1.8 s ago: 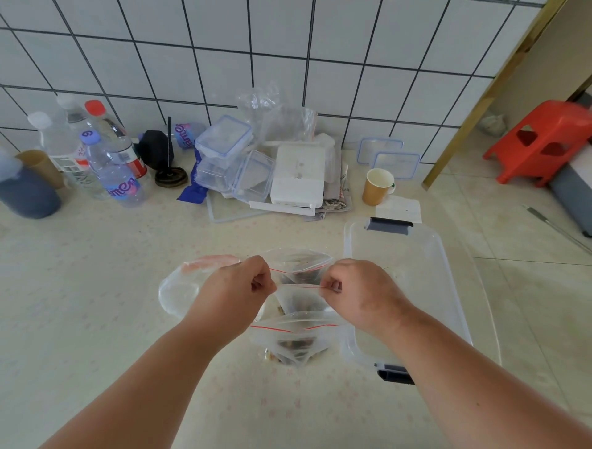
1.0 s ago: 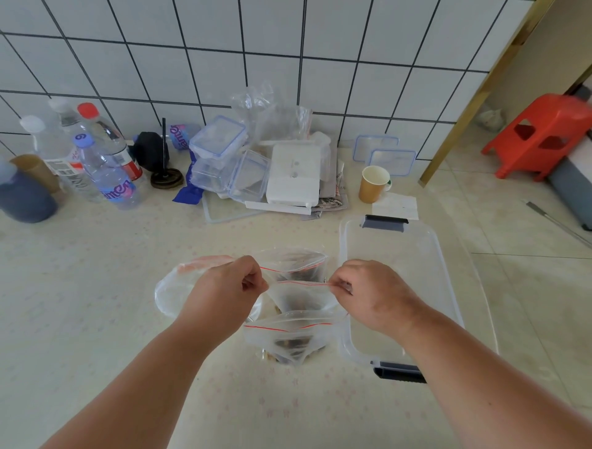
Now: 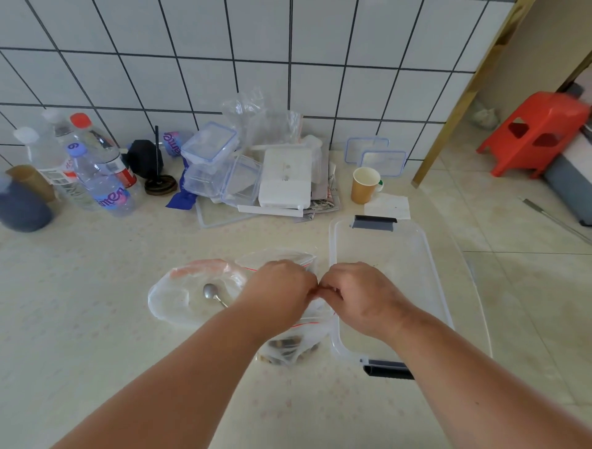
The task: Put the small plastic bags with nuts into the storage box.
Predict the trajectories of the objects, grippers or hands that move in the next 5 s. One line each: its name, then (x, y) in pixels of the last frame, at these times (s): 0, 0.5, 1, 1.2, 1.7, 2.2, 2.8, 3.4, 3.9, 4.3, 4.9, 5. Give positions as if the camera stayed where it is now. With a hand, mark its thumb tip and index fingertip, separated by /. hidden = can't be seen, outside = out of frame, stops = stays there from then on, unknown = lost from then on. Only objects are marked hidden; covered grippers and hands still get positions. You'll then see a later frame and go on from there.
small zip bag of nuts: (313, 311) (296, 306) (289, 301) (290, 301) (266, 316) (292, 309) (288, 319) (287, 312) stops
small zip bag of nuts: (294, 258) (294, 258) (294, 258) (294, 258) (294, 258) (294, 258) (294, 258) (268, 276) (269, 270) (263, 268) (250, 271) (251, 271)
left hand: (318, 281)/(311, 284) (268, 286)/(261, 302) (244, 289)/(251, 281) (255, 283)/(258, 285) (256, 287)/(259, 292) (247, 290)/(254, 301) (244, 311)/(250, 318) (241, 270)/(252, 262) (246, 255)/(247, 259) (255, 255)/(257, 252) (255, 256)/(258, 258) (254, 256)/(257, 259)
right hand: (315, 286)/(318, 295) (325, 288)/(334, 299) (325, 288)/(331, 296) (324, 286)/(330, 294) (256, 290)/(261, 287) (321, 292)/(326, 297) (324, 306)/(330, 314) (296, 269)/(288, 261) (303, 254)/(311, 254) (287, 260)/(289, 260) (259, 257)/(264, 253) (261, 258)/(265, 260)

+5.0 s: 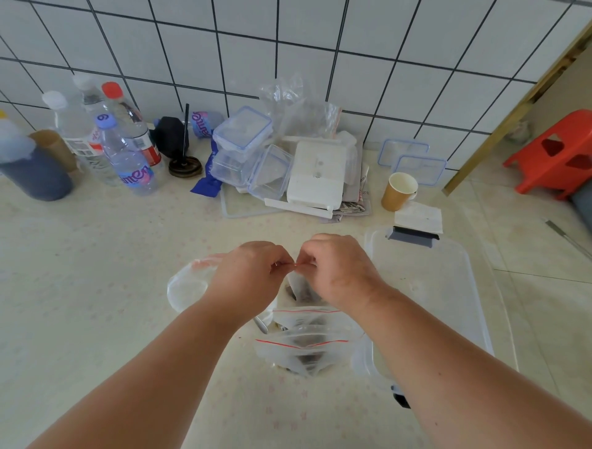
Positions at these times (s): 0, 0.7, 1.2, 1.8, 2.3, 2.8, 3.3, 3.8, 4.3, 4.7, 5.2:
small zip bag of nuts: (300, 287) (312, 289) (316, 290) (323, 288) (324, 287) (328, 285) (333, 286) (364, 293) (349, 287) (332, 288) (302, 294)
left hand: (288, 260)/(291, 264) (285, 265)/(289, 270) (282, 265)/(287, 271) (281, 264)/(286, 271) (280, 263)/(285, 268) (277, 261)/(282, 267) (286, 264)/(289, 256) (345, 259)/(340, 260) (299, 260)/(297, 263) (272, 262)/(274, 271) (284, 261)/(281, 268)
right hand: (295, 263)/(299, 266) (318, 270)/(318, 271) (322, 270)/(324, 271) (335, 268)/(339, 271) (342, 269)/(344, 271) (353, 269)/(358, 269) (357, 265)/(364, 267) (349, 267)/(354, 264) (354, 270)/(364, 272) (351, 271)/(359, 273) (288, 265)/(291, 266)

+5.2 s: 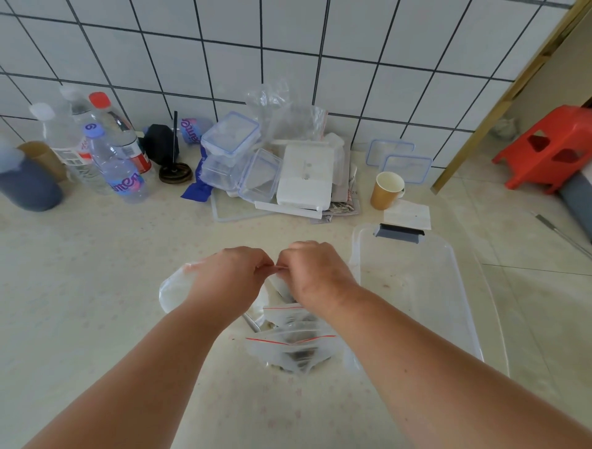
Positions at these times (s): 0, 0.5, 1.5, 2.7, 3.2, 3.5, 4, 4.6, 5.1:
small zip bag of nuts: (291, 318) (291, 318) (304, 318) (302, 338) (301, 334) (303, 318) (340, 290) (480, 325) (475, 333)
small zip bag of nuts: (281, 289) (306, 289) (310, 295) (305, 309) (303, 331) (306, 318) (351, 294) (518, 337) (494, 335)
small zip bag of nuts: (297, 351) (297, 351) (297, 351) (299, 351) (299, 340) (301, 321) (336, 293) (470, 327) (467, 336)
left hand: (273, 261)/(271, 268) (268, 263)/(269, 270) (288, 312)/(287, 304) (273, 336)/(271, 320) (281, 293)/(281, 278) (285, 268)/(275, 279) (317, 217)/(305, 232) (442, 221)/(427, 231) (426, 263)/(426, 274)
right hand: (277, 265)/(280, 266) (339, 273)/(336, 274) (340, 303)/(344, 299) (323, 338)/(332, 322) (323, 306)/(326, 288) (332, 278)/(333, 276) (381, 236)/(382, 237) (505, 250)/(519, 256) (489, 278)/(494, 279)

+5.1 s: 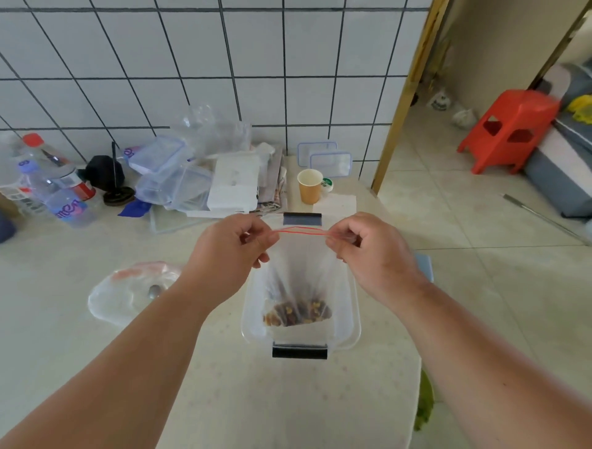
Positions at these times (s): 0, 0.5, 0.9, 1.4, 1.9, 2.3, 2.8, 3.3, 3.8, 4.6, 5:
small zip bag of nuts: (299, 280) (293, 296) (301, 309) (300, 300) (300, 303) (302, 299) (310, 292) (318, 285) (318, 286) (509, 396) outside
small zip bag of nuts: (300, 277) (294, 293) (302, 305) (300, 294) (300, 297) (302, 292) (306, 286) (313, 285) (313, 286) (503, 390) outside
small zip bag of nuts: (298, 285) (293, 301) (301, 314) (300, 307) (301, 309) (302, 305) (313, 298) (323, 286) (323, 287) (515, 401) outside
clear storage box with black latches: (302, 285) (302, 285) (302, 285) (302, 285) (302, 285) (302, 285) (304, 278) (308, 278) (309, 277) (515, 385) outside
left hand: (274, 233)/(270, 241) (277, 261)/(276, 268) (273, 281)/(274, 290) (280, 252)/(283, 257) (286, 262)/(287, 263) (264, 238)/(255, 240) (247, 271)/(249, 281) (279, 313)/(287, 319) (242, 254)/(247, 270) (440, 296)/(421, 312) outside
right hand: (328, 238)/(328, 237) (329, 268)/(326, 267) (325, 280)/(321, 283) (329, 252)/(322, 256) (320, 266)/(319, 266) (341, 281)/(347, 251) (361, 270)/(361, 261) (366, 264)/(374, 238) (367, 272)/(370, 276) outside outside

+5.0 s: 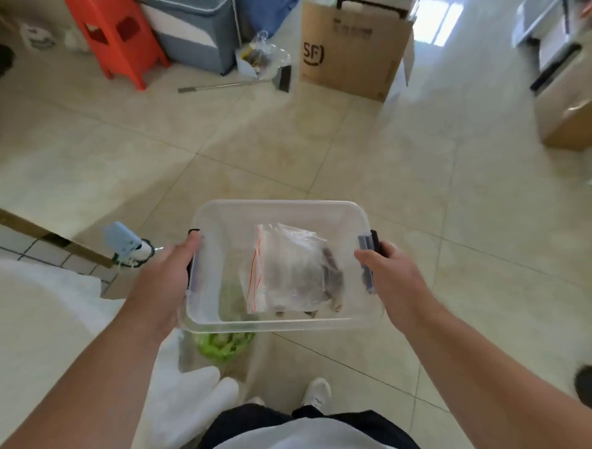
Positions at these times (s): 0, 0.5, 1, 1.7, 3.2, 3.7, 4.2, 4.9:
small zip bag of nuts: (295, 269) (442, 235) outside outside hidden hidden hidden hidden
small zip bag of nuts: (290, 268) (439, 231) outside outside hidden hidden hidden hidden
small zip bag of nuts: (301, 270) (446, 239) outside outside hidden hidden hidden hidden
clear storage box with black latches: (282, 266) (435, 224) outside outside hidden hidden hidden hidden
left hand: (196, 230)/(209, 242) (399, 157)/(383, 180) outside/(569, 234) outside unknown
right hand: (357, 257)/(357, 257) (510, 255)/(502, 262) outside outside unknown

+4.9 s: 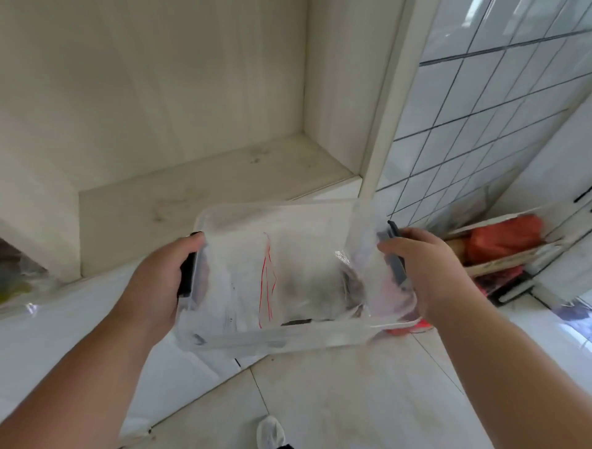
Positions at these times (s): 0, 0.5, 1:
small zip bag of nuts: (311, 281) (267, 202) (241, 170)
small zip bag of nuts: (305, 280) (263, 202) (236, 171)
small zip bag of nuts: (316, 282) (272, 202) (245, 169)
clear storage box with black latches: (294, 278) (257, 203) (230, 171)
left hand: (203, 237)/(196, 270) (153, 171)/(168, 192) (138, 154)/(153, 165)
right hand: (378, 246)/(379, 236) (327, 163)/(328, 162) (283, 130)/(283, 133)

